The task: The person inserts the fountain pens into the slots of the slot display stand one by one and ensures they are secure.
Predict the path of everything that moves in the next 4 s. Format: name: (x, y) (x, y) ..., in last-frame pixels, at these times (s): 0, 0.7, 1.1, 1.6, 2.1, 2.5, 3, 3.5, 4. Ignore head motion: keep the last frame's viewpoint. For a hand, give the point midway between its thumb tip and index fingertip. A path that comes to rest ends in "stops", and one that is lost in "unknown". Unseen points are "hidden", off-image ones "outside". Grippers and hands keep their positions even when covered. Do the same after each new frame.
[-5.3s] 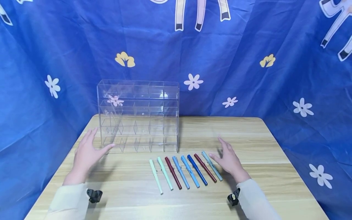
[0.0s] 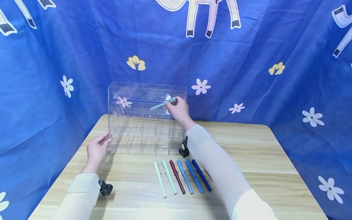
pale teal fountain pen: (164, 105) (159, 107) (156, 109) stops
right hand: (157, 102) (151, 107) (149, 109) (148, 107) (150, 104) (150, 104) (151, 103) (163, 108) (182, 127)

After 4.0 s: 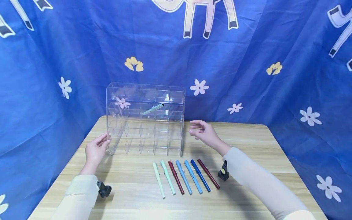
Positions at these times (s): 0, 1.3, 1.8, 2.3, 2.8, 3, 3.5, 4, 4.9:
dark red fountain pen: (208, 174) (208, 174) (209, 173) (211, 172) (211, 165) (207, 160) (194, 140) (185, 115) (176, 106)
right hand: (181, 127) (196, 162) (196, 169) (197, 169) (198, 161) (195, 156) (187, 135) (181, 112) (171, 103)

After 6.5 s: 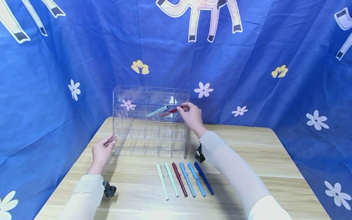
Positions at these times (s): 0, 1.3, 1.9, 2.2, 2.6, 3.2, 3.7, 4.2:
right hand: (169, 107) (170, 107) (169, 107) (169, 107) (169, 108) (176, 108) (190, 124) (195, 147)

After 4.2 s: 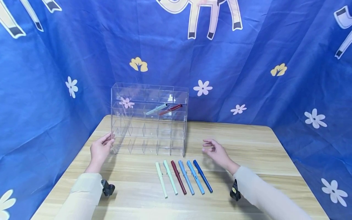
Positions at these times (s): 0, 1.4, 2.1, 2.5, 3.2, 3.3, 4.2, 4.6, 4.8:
dark blue fountain pen: (203, 176) (205, 174) (205, 162) (201, 150) (204, 116) (204, 112) (188, 108) (185, 109) (184, 108)
right hand: (194, 145) (191, 169) (193, 157) (194, 145) (201, 114) (200, 111) (180, 107) (177, 108) (177, 108)

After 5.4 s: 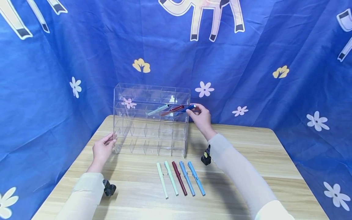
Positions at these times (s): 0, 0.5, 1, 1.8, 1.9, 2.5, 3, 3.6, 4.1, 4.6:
sky blue fountain pen: (196, 178) (196, 178) (196, 178) (196, 178) (196, 178) (196, 178) (196, 178) (196, 178) (198, 177) (199, 171)
right hand: (179, 107) (181, 105) (181, 106) (188, 107) (189, 110) (190, 136) (187, 155) (183, 169) (184, 172) (186, 165)

